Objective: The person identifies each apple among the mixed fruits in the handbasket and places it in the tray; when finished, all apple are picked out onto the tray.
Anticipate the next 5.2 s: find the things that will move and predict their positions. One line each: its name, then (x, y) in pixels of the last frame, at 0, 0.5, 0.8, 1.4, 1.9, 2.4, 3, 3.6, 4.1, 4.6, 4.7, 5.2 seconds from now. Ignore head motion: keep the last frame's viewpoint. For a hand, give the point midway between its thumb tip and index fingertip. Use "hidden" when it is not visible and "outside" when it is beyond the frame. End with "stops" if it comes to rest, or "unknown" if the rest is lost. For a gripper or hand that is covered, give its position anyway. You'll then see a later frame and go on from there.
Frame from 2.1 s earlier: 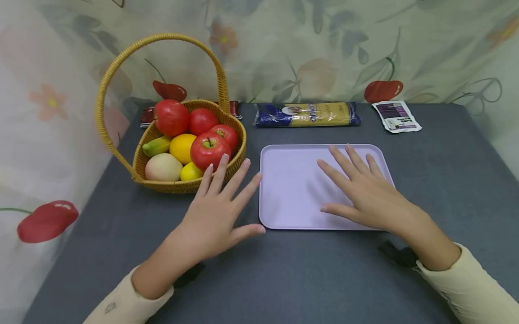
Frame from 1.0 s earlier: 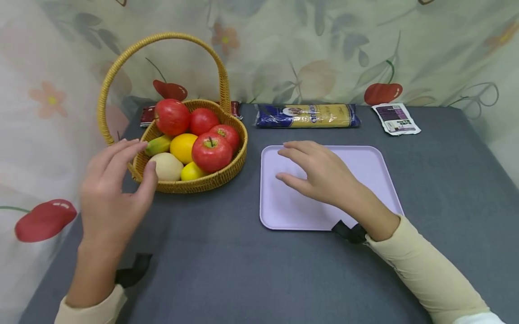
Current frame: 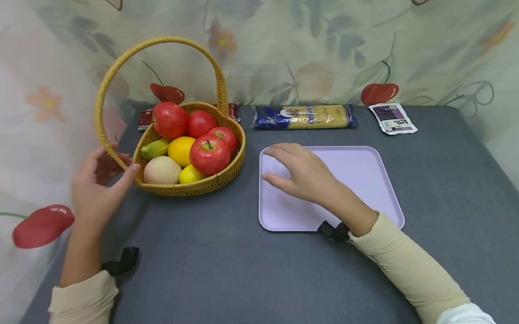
red apple: (210, 155) (210, 155) (210, 155) (210, 154) (209, 154) (209, 153) (214, 148) (221, 147) (235, 144) (251, 135) (254, 134) (266, 134)
left hand: (134, 158) (142, 166) stops
right hand: (264, 165) (249, 164) (235, 160) (210, 154) (208, 152) (208, 152) (213, 149) (221, 147) (234, 143) (251, 134) (255, 133) (266, 134)

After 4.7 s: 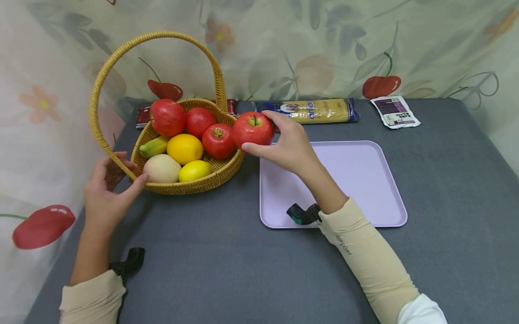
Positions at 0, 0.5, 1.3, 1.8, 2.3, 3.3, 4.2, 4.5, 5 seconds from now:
red apple: (253, 131) (265, 131) (272, 142) stops
right hand: (254, 130) (265, 130) (271, 140) (270, 144) (270, 146) (258, 130) (182, 117) (160, 116) (161, 127)

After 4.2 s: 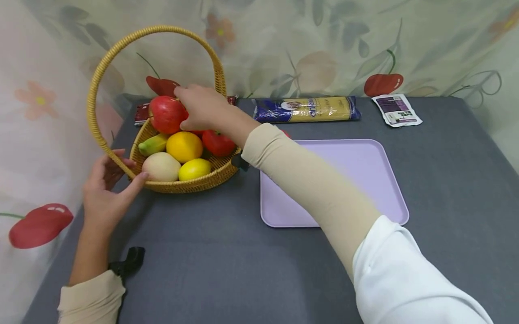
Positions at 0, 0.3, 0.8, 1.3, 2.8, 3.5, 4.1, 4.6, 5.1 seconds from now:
red apple: (167, 115) (167, 115) (164, 114) (164, 116) (185, 118) (190, 137) (190, 157) (202, 153) (224, 154)
right hand: (182, 114) (159, 114) (160, 124) (160, 121) (186, 125) (192, 144) (192, 163) (204, 159) (225, 161)

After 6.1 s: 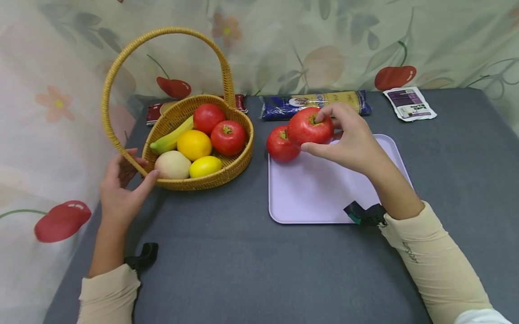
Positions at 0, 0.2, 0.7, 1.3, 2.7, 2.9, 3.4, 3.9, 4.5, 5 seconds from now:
red apple: (311, 130) (318, 128) (322, 137) (322, 140) stops
right hand: (309, 135) (316, 133) (320, 139) (319, 142) (316, 142) (312, 141) (267, 132) (231, 129) (226, 140) (223, 140)

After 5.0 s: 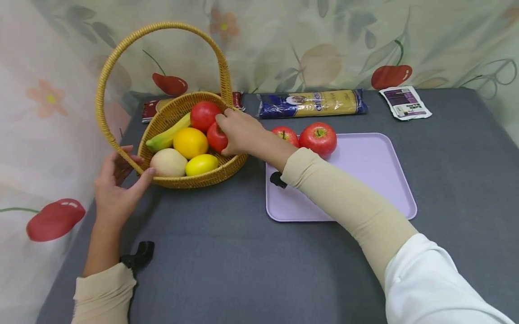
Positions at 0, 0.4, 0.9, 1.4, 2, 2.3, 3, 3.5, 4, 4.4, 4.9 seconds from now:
red apple: (222, 136) (217, 129) (212, 139) (210, 148) (209, 149) (211, 149) (240, 145) (288, 138) (329, 120) (357, 114) (358, 137)
right hand: (220, 138) (215, 130) (211, 138) (209, 148) (207, 152) (208, 150) (240, 146) (290, 140) (328, 119) (351, 113) (352, 133)

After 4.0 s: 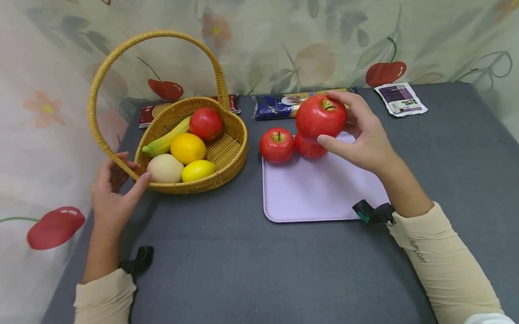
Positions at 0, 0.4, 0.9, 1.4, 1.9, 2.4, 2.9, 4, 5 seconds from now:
red apple: (321, 120) (350, 113) (353, 136) stops
red apple: (206, 124) (206, 124) (206, 124) (206, 124) (206, 124) (206, 124) (206, 124) (202, 123) (182, 123)
right hand: (321, 119) (345, 112) (347, 131) (343, 134) (338, 130) (292, 119) (226, 117) (199, 125) (185, 131)

